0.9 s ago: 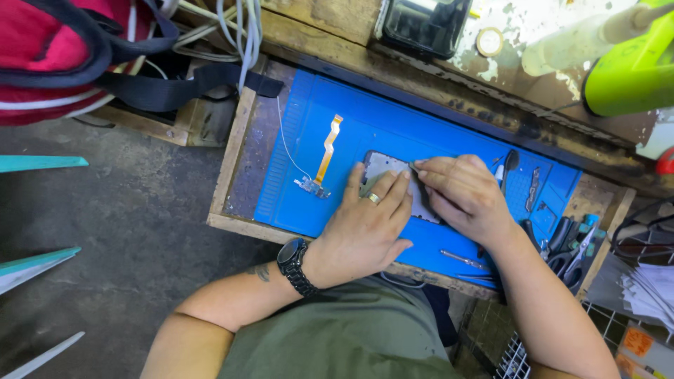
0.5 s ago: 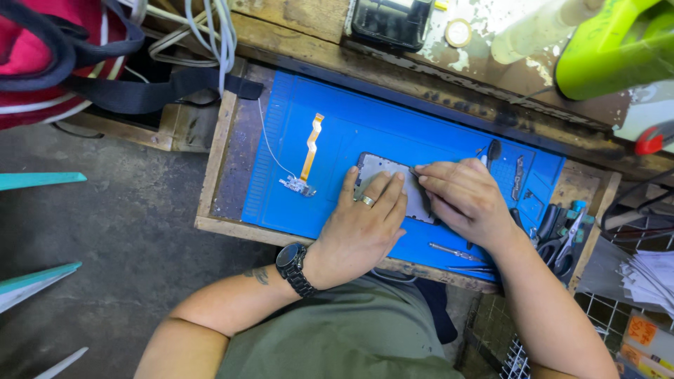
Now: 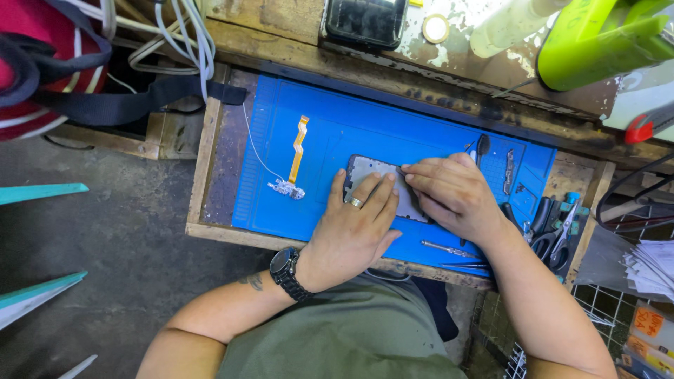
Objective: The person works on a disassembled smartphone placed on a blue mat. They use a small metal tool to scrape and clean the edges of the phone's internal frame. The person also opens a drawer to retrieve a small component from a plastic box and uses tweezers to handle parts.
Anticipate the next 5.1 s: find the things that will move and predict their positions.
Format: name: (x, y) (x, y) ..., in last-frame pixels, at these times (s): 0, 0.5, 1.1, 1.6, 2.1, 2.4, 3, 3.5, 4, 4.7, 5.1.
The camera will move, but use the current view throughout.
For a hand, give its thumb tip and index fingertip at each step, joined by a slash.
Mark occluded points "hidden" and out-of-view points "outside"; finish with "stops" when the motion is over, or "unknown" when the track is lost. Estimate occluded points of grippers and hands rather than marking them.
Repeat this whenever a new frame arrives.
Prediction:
small metal scraping tool: (402, 172) (401, 172) (400, 171) (393, 167) (399, 165) (396, 169) (378, 169) (387, 167) (377, 163) (373, 159) (368, 159)
right hand: (419, 195)/(411, 180) (415, 194)/(408, 178) (414, 194)/(406, 178) (411, 196)/(404, 179) (412, 193)/(404, 176) (410, 194)/(401, 178) (397, 193)/(388, 174) (399, 192)/(390, 174) (395, 190)/(387, 172) (391, 187)/(383, 169) (387, 181)/(379, 165)

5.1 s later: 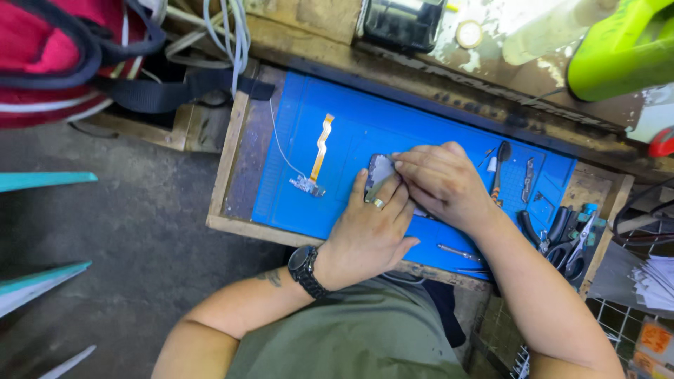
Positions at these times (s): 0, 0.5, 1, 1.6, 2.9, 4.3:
small metal scraping tool: (392, 159) (404, 164) (405, 165) (390, 158) (395, 161) (390, 153)
right hand: (409, 182)/(402, 165) (420, 184)/(414, 172) (420, 186)/(414, 173) (407, 184)/(400, 168) (409, 183)/(404, 168) (404, 178)/(397, 162)

